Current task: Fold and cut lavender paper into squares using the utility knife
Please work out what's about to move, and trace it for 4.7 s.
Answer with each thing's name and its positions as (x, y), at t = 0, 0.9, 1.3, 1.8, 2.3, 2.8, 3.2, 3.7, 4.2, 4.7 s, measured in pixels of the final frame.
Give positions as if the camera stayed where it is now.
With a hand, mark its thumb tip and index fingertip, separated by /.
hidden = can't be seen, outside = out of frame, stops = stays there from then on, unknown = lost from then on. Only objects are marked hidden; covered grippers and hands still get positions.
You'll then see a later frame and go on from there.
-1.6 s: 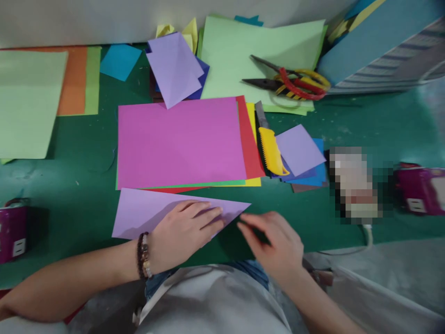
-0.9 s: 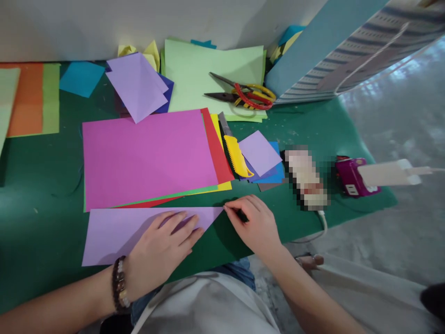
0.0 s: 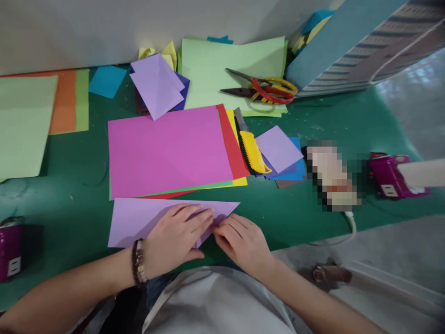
long lavender paper strip: (159, 215) (167, 226) (159, 249) (201, 214) (219, 214) (218, 204) (216, 195) stops
left hand: (206, 255)/(214, 218) (209, 262)/(212, 242) (193, 285)/(208, 269) (223, 289)/(233, 282) (222, 256)/(228, 252) (220, 245)/(220, 228) (207, 235)/(213, 231) (207, 228)/(219, 224) (208, 234)/(216, 222) (208, 237)/(216, 223)
right hand: (217, 231)/(216, 238) (233, 218)/(237, 208) (233, 233)/(213, 228) (260, 263)/(244, 268) (251, 245)/(239, 243) (246, 237)/(239, 226) (238, 227)/(240, 222) (236, 223)/(239, 199) stops

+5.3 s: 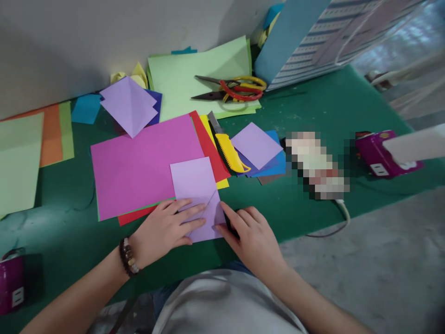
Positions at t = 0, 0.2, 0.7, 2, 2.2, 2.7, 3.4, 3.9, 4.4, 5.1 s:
left hand: (193, 240)/(206, 223) (193, 240)/(207, 223) (190, 240)/(207, 217) (196, 241)/(205, 215) (197, 240)/(212, 217) (197, 240)/(212, 219) (195, 238)/(211, 209) stops
right hand: (219, 225)/(220, 203) (219, 225)/(220, 204) (218, 225)/(217, 203) (232, 229)/(222, 227) (232, 235)/(224, 226) (234, 234)/(224, 226) (235, 232)/(225, 225) (232, 226)/(229, 226) (226, 230)/(223, 233) (208, 240)/(208, 247)

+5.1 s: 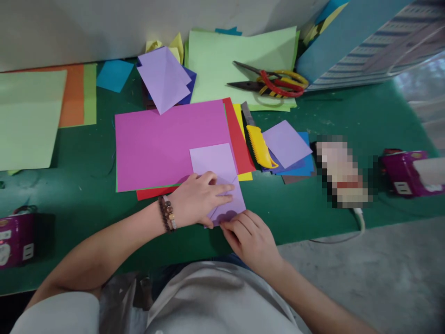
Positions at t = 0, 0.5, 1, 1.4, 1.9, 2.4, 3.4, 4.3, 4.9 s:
left hand: (214, 224)/(232, 199) (214, 226)/(233, 201) (216, 210)/(231, 201) (216, 214)/(232, 201) (213, 220)/(233, 199) (212, 221)/(234, 199) stops
right hand: (225, 225)/(224, 232) (227, 224)/(226, 229) (214, 228)/(213, 235) (221, 227)/(219, 233) (248, 219)/(247, 222) (245, 221)/(244, 229) (254, 214)/(252, 217) (256, 209)/(256, 213) (248, 214)/(249, 221)

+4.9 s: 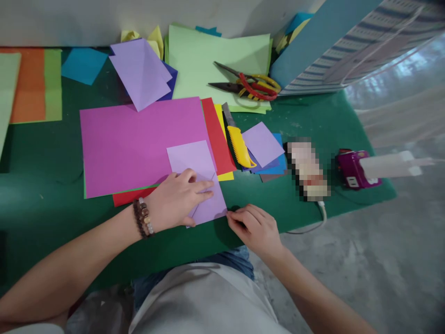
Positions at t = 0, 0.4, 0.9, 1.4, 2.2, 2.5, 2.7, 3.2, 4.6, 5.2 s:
left hand: (194, 222)/(213, 196) (192, 223)/(213, 196) (193, 222)/(212, 197) (192, 224)/(212, 197) (195, 219)/(212, 198) (194, 206)/(211, 199) (195, 205)/(211, 198) (193, 219)/(212, 197) stops
right hand: (230, 215)/(231, 222) (227, 217)/(228, 225) (228, 215)/(228, 222) (228, 216)/(228, 224) (212, 222)/(212, 230) (200, 225)/(201, 236) (190, 227)/(191, 238) (234, 214)/(235, 219) (234, 213)/(235, 224) (212, 221)/(213, 231)

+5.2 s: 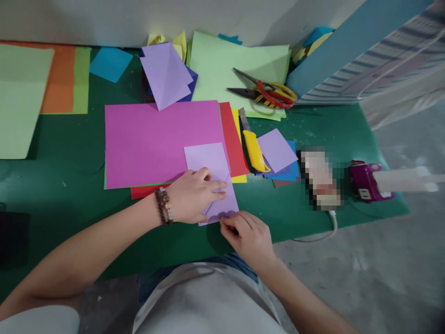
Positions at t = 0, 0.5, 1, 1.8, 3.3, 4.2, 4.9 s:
long lavender paper strip: (210, 181) (210, 181) (214, 183) (234, 207) (235, 203) (217, 184) (177, 145)
yellow utility knife: (251, 144) (251, 144) (251, 144) (251, 144) (251, 144) (251, 144) (244, 131)
left hand: (207, 217)/(226, 197) (208, 205)/(225, 197) (221, 220)/(237, 215) (222, 240)/(219, 224) (218, 239)/(222, 236) (213, 230)/(223, 228) (213, 156)/(201, 152)
right hand: (225, 220)/(226, 229) (200, 228)/(201, 238) (244, 216)/(248, 191) (264, 256)/(257, 263) (271, 244)/(265, 241) (250, 215)/(253, 187) (246, 143)/(250, 125)

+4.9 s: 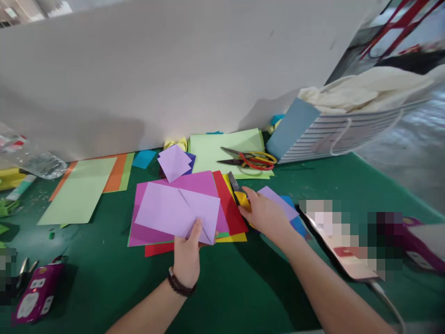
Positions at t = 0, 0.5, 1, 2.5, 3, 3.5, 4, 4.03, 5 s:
long lavender paper strip: (179, 212) (160, 207) (177, 226) (201, 247) (204, 245) (207, 251) stops
yellow utility knife: (239, 193) (216, 235) (233, 215) (241, 219) (240, 214) stops
left hand: (202, 220)/(198, 215) (181, 208)/(180, 210) unknown
right hand: (242, 203)/(243, 188) (220, 243)/(212, 224) (216, 228)/(223, 222) (250, 222)/(241, 215) (246, 216)/(240, 209) (244, 215)/(237, 208) (241, 216)/(237, 209) (241, 215)/(237, 209) (244, 213)/(241, 207)

